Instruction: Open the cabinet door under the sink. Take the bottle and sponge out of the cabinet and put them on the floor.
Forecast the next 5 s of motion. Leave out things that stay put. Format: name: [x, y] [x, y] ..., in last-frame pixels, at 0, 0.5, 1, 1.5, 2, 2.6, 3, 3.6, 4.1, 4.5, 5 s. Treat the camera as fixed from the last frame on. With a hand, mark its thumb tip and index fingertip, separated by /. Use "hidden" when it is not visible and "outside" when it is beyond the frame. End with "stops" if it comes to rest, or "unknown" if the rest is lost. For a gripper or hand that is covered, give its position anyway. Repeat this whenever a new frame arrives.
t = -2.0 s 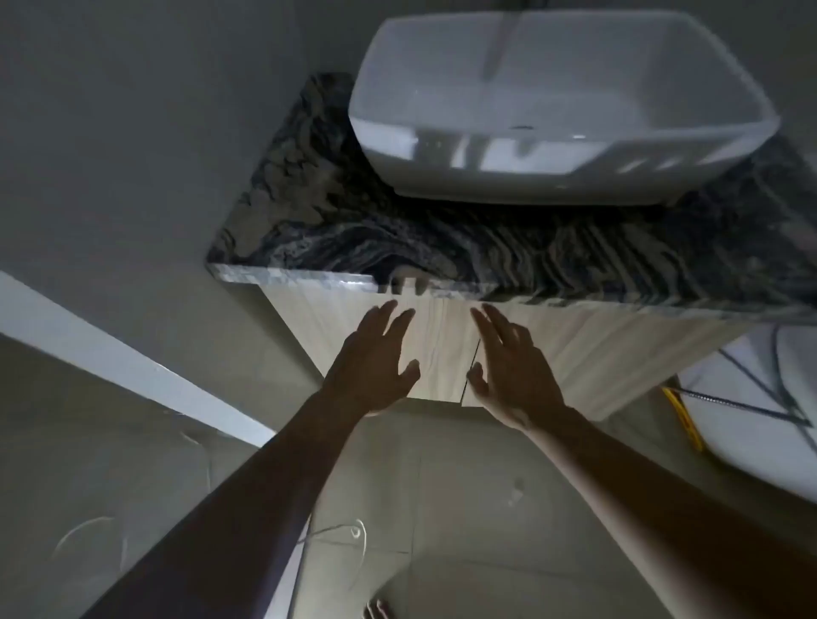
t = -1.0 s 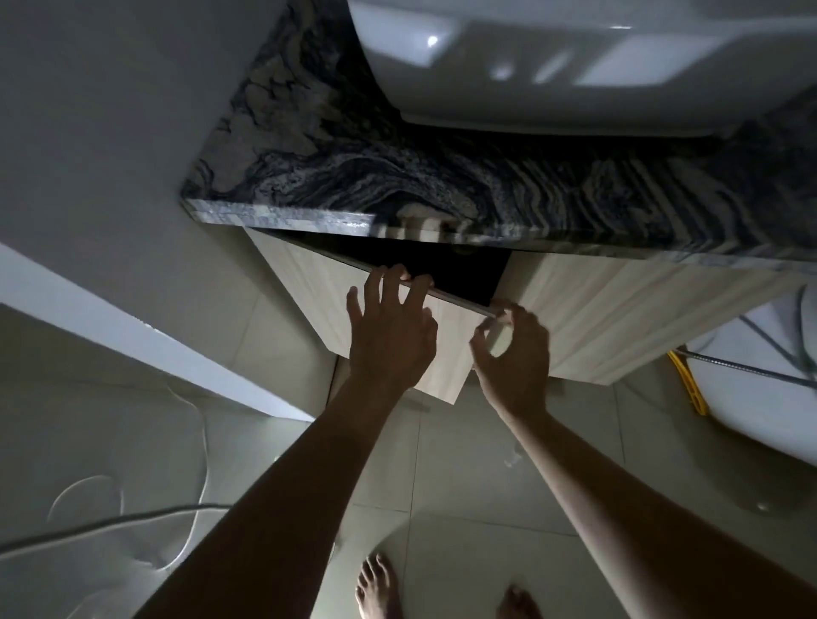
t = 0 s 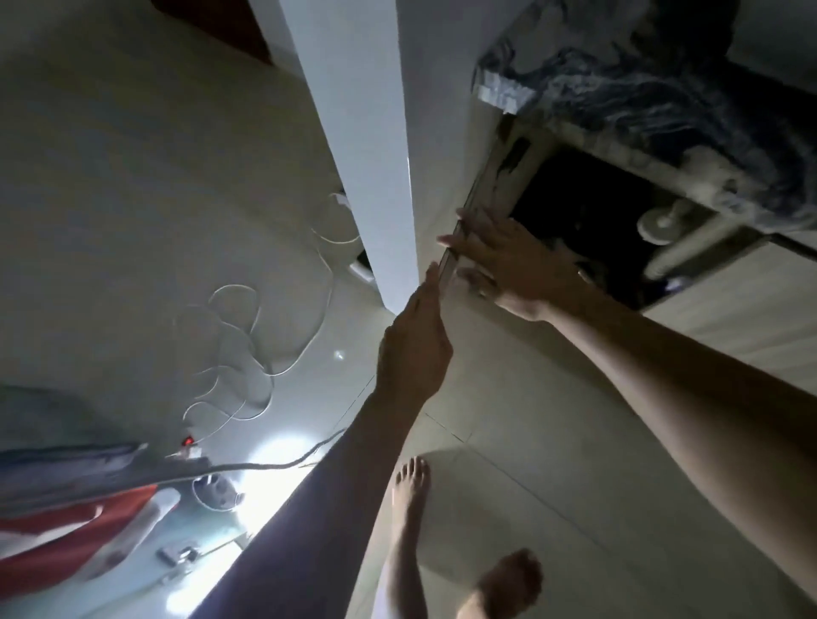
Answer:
light wood cabinet door: [470, 217] [437, 231] [414, 252] [414, 252] [414, 252] [414, 252] [414, 252] [414, 252] [414, 252] [414, 252] hidden
light wood cabinet door: [747, 306] [747, 306] outside outside outside outside outside outside stops
left hand: [439, 321]/[432, 266] [441, 250]/[421, 211] [767, 278]/[755, 246] [797, 322]/[812, 303] outside outside outside [763, 368]/[738, 336] [683, 323]/[680, 307] [721, 322]/[730, 292] [724, 323]/[729, 278]
right hand: [462, 269]/[447, 236] [536, 267]/[519, 224] [801, 338]/outside [796, 377]/outside [712, 483]/[750, 498] outside outside outside [737, 377]/[743, 345] [727, 370]/[737, 335] [708, 390]/[701, 353]

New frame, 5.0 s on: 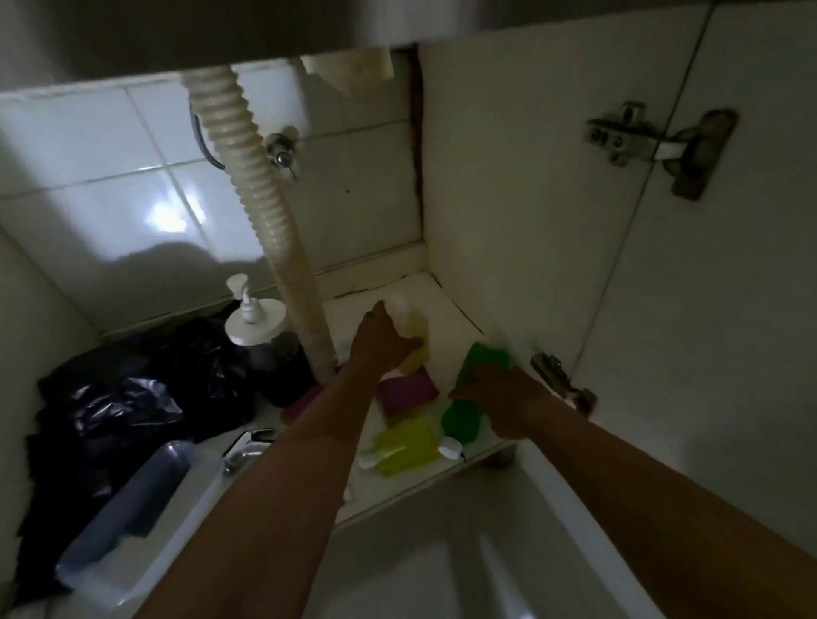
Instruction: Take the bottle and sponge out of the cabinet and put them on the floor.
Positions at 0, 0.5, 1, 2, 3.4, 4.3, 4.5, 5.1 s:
green bottle with white cap: [470, 398] [483, 383] [572, 474] [559, 525] [545, 541] stops
pale yellow square bottle: [411, 337] [414, 333] [483, 417] [509, 503] [501, 511] stops
small dark blue bottle: [352, 370] [352, 370] [352, 370] [352, 370] [354, 365] [438, 559] [436, 541] [440, 546]
small yellow-green pump bottle: [403, 447] [403, 447] [403, 447] [403, 447] [410, 435] [485, 565] [470, 548] [472, 540]
left hand: [425, 339]/[379, 302] [411, 338]/[392, 307] [499, 420]/[462, 364] [519, 535]/[491, 483] [355, 376]/[340, 376] [443, 563]/[421, 554] [442, 556]/[425, 552] [438, 576]/[417, 550]
right hand: [501, 413]/[450, 385] [493, 408]/[465, 365] [561, 467]/[569, 431] [549, 530]/[571, 498] [401, 457]/[412, 402] [487, 581]/[489, 527] [473, 557]/[475, 516] [479, 557]/[483, 522]

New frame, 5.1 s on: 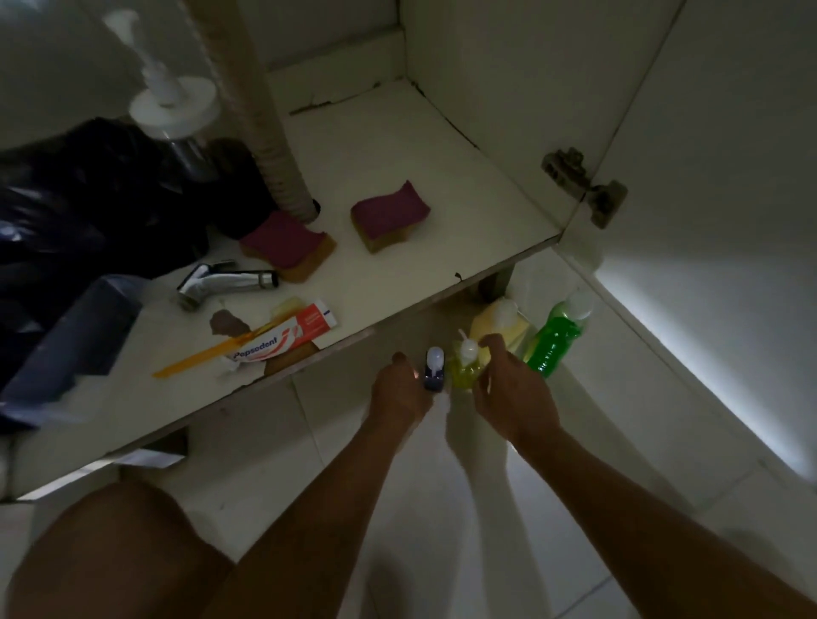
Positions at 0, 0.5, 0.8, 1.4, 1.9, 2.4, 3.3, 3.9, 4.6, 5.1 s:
purple and yellow sponge: [389, 216] [389, 216] [377, 224] [467, 264] [539, 429] [511, 415] hidden hidden [526, 424] [526, 424]
purple and orange sponge: [287, 246] [304, 250] [314, 253] [406, 244] [460, 433] [457, 422] hidden hidden [446, 429] [446, 429]
large dark dispenser with white pump: [198, 151] [198, 151] [198, 151] [198, 151] [198, 151] [198, 151] [195, 148] [175, 156] [377, 137] [716, 403]
left hand: [434, 394]/[411, 376] [337, 238]/[334, 218] [329, 240]/[304, 251] [418, 258]/[388, 221] [494, 452]/[461, 415] [463, 436]/[446, 413] [229, 169]/[161, 147] [241, 192]/[170, 156] [430, 230]/[358, 142] [645, 440]/[621, 350]
right hand: [476, 373]/[481, 342] [407, 239]/[385, 184] [387, 242]/[372, 195] [454, 281]/[473, 249] [536, 456]/[534, 414] [510, 428]/[513, 392] [181, 134]/[171, 58] [180, 160]/[155, 80] [352, 167]/[396, 40] [621, 395]/[658, 330]

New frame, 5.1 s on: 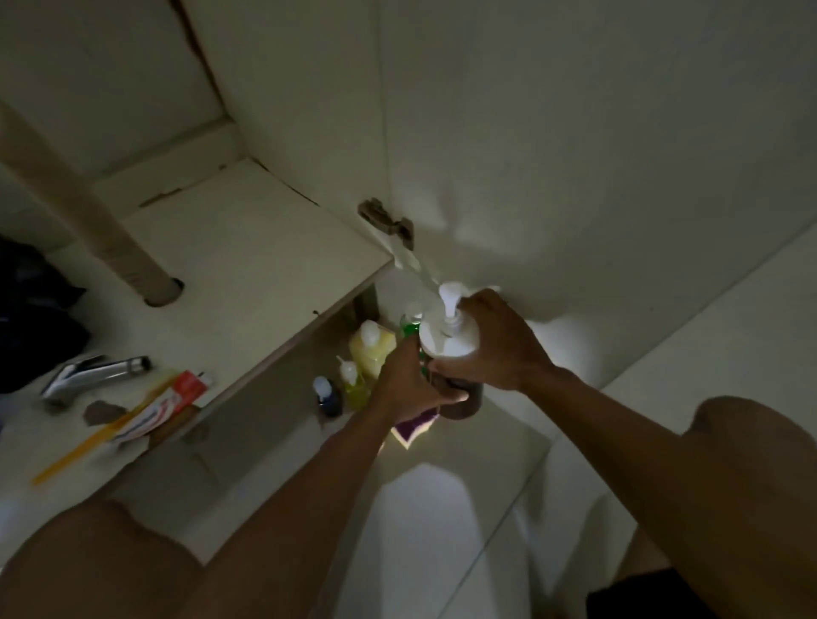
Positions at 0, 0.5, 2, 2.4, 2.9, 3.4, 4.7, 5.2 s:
large dark dispenser with white pump: [452, 355] [471, 375] stops
orange toothbrush: [102, 434] [102, 434] [122, 409] [150, 391] [380, 457] [396, 466] [391, 496] [391, 496]
red and white toothpaste tube: [160, 408] [160, 408] [158, 411] [245, 388] [429, 464] [435, 476] hidden [424, 488]
chrome faucet sprayer head: [92, 376] [92, 376] [92, 376] [92, 376] [92, 376] [92, 376] [79, 379] [258, 343]
clear plastic box: outside outside outside outside outside hidden outside [153, 422]
left hand: [470, 398]/[444, 337] [472, 413]/[463, 364] [125, 413]/[134, 415] [183, 384]/[182, 376] [385, 459]/[386, 460] [399, 472]/[401, 463] outside [132, 371]/[122, 362]
right hand: [430, 369]/[449, 316] [460, 393]/[486, 346] [185, 394]/[197, 377] [275, 365]/[274, 366] [440, 445]/[444, 443] [452, 455]/[459, 440] [128, 379]/[135, 367] [289, 355]/[302, 347]

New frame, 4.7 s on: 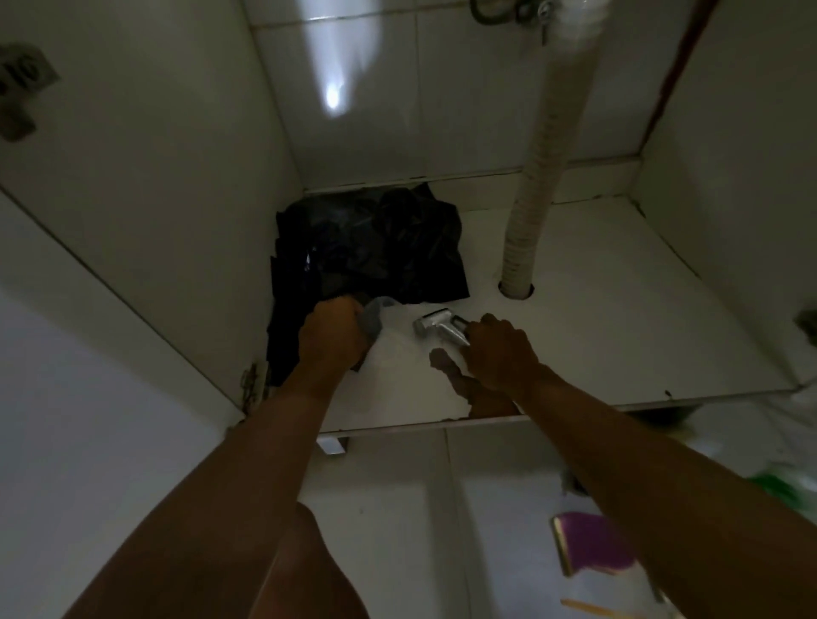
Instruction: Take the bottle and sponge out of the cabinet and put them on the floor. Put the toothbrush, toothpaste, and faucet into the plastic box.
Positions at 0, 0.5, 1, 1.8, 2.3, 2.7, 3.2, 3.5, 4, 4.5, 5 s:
chrome faucet sprayer head: [443, 325] [612, 392] outside outside outside outside stops
clear plastic box: [377, 334] [510, 410] outside outside outside outside stops
bunch of black plastic bags: [357, 262] [357, 262] [357, 262] [357, 262] [357, 262] [357, 262] [357, 262] [357, 262] [367, 261] [365, 275] [383, 279]
left hand: [368, 313]/[359, 325] [512, 353]/[505, 340] [587, 560]/[579, 543] outside outside outside/[735, 593] [530, 321]/[530, 316] [424, 263]/[417, 250] [367, 280]/[305, 211] [374, 286]/[333, 240] [355, 233]/[368, 219]
right hand: [468, 346]/[472, 337] [637, 425]/[640, 421] outside outside outside outside [602, 381]/[596, 382] [473, 305]/[492, 274] [404, 274]/[442, 222] [360, 235]/[375, 245] [411, 247]/[403, 248]

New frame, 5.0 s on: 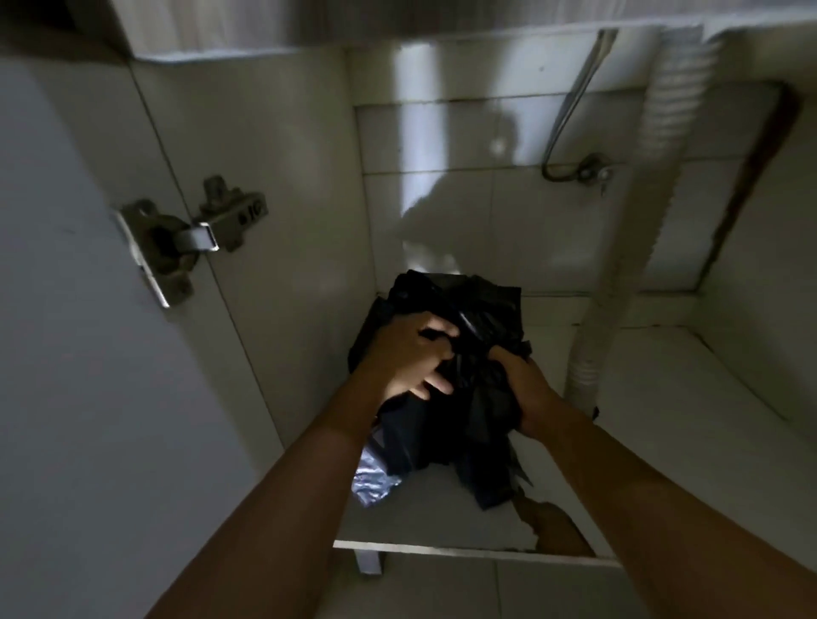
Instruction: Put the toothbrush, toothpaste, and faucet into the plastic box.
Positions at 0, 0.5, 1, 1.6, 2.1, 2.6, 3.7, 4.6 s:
bunch of black plastic bags: [447, 383] [553, 448] outside outside outside outside stops
left hand: [440, 339]/[451, 327] [512, 345]/[517, 355] [570, 533]/[594, 587] outside outside outside/[343, 612] outside outside
right hand: [483, 356]/[473, 356] [571, 384]/[548, 393] [649, 589]/[626, 601] outside outside outside outside outside

